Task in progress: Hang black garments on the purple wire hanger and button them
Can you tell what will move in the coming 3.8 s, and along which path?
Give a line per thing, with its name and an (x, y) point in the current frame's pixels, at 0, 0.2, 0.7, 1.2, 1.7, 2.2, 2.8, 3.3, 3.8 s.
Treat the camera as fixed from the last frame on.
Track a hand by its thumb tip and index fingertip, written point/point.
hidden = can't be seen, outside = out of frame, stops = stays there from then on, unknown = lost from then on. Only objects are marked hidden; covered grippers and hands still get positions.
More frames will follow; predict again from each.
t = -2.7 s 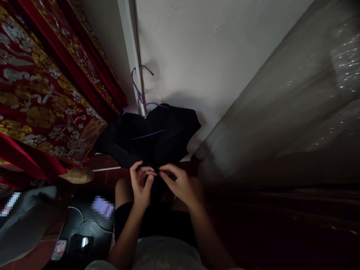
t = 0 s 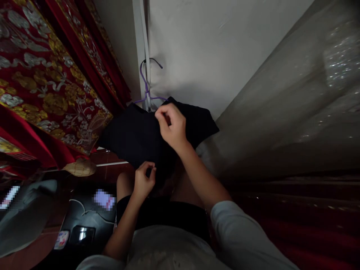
black short-sleeved top: (155, 144) (152, 144) (158, 145) (154, 140) (154, 139) (161, 134) (165, 177) (159, 168) (158, 150)
left hand: (155, 168)/(157, 168) (153, 160)/(156, 160) (155, 122)/(157, 123) (154, 124)/(156, 121) (143, 113)/(145, 115) (121, 145)/(122, 150) (166, 154)/(169, 157) (146, 179)/(146, 181) (119, 155)/(120, 160)
right hand: (158, 114)/(156, 119) (157, 111)/(156, 116) (159, 124)/(155, 126) (159, 127)/(155, 129) (153, 128)/(149, 130) (168, 149)/(167, 152) (158, 167)/(160, 156) (162, 132)/(157, 132) (179, 118)/(188, 123)

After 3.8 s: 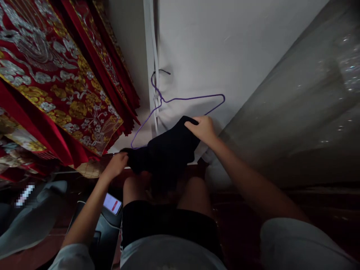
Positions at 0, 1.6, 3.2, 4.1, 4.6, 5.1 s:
black short-sleeved top: (166, 154) (169, 144) (163, 165) (156, 148) (159, 146) (148, 149)
purple wire hanger: (168, 111) (168, 111) (144, 133) (171, 115) (158, 106) (161, 103)
left hand: (128, 157)/(130, 162) (129, 119)/(131, 120) (139, 130)/(142, 131) (129, 130)/(139, 133) (136, 154)/(135, 152) unknown
right hand: (187, 123)/(197, 128) (213, 120)/(199, 125) (174, 142)/(170, 138) (183, 141)/(195, 116) (178, 137)/(189, 108) (160, 162)/(162, 160)

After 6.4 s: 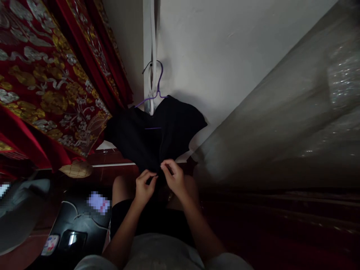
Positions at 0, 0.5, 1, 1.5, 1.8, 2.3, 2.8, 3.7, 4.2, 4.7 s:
black short-sleeved top: (156, 139) (145, 142) (157, 148) (150, 144) (147, 142) (149, 136) (160, 151) (157, 184) (162, 171) (147, 162)
left hand: (157, 175)/(158, 176) (155, 165)/(156, 163) (160, 117)/(159, 121) (136, 107)/(138, 113) (148, 110)/(147, 114) (121, 103)/(124, 108) (134, 145)/(135, 149) (147, 156)/(145, 164) (150, 176)/(149, 174) (115, 170)/(117, 174)
right hand: (163, 163)/(162, 164) (170, 109)/(168, 112) (163, 123)/(159, 124) (149, 131)/(144, 132) (152, 120)/(151, 125) (150, 140)/(154, 145) (161, 172)/(165, 173) (153, 169)/(155, 165) (175, 138)/(172, 137) (160, 125)/(167, 131)

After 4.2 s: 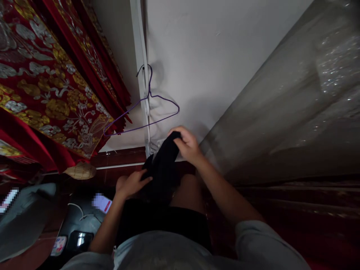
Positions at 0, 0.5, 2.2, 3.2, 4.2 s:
black short-sleeved top: (162, 169) (148, 161) (157, 146) (135, 170) (159, 150)
purple wire hanger: (148, 107) (148, 107) (148, 107) (122, 152) (148, 104)
left hand: (151, 175)/(150, 173) (117, 170)/(119, 174) (124, 114)/(122, 114) (123, 159)/(123, 167) (154, 168)/(152, 167)
right hand: (172, 136)/(169, 135) (159, 125)/(166, 130) unknown

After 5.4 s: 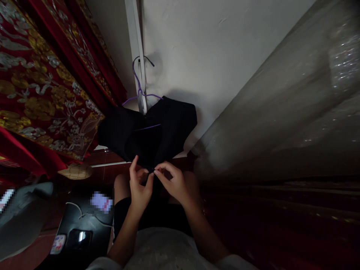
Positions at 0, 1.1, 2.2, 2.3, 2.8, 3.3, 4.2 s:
black short-sleeved top: (151, 137) (150, 136) (152, 148) (152, 149) (148, 147) (150, 138) (156, 167)
left hand: (152, 173)/(136, 156) (153, 174)/(151, 165) (154, 118)/(152, 123) (153, 118)/(151, 123) (141, 105)/(141, 110) (115, 151)/(115, 154) (142, 170)/(143, 168)
right hand: (155, 171)/(155, 171) (157, 167)/(157, 167) (156, 116)/(154, 117) (155, 116)/(153, 117) (150, 125)/(146, 124) (147, 156)/(146, 157) (153, 139)/(143, 135)

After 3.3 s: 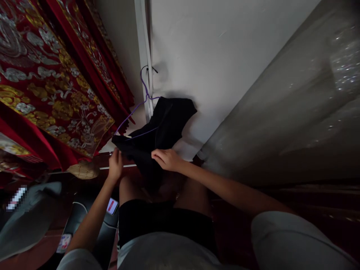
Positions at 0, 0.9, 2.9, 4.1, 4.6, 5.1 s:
black short-sleeved top: (156, 139) (162, 166) (168, 140) (144, 165) (148, 146) (141, 150)
purple wire hanger: (146, 107) (146, 107) (146, 107) (154, 130) (157, 108) (157, 108)
left hand: (122, 151)/(122, 154) (148, 170)/(148, 168) (129, 116)/(132, 114) (142, 144)/(146, 139) (126, 156)/(122, 152) (121, 165)/(118, 164)
right hand: (153, 156)/(152, 157) (159, 139)/(149, 135) (239, 99)/(201, 108) (180, 140)/(184, 124) (178, 134)/(189, 108) (157, 159)/(161, 162)

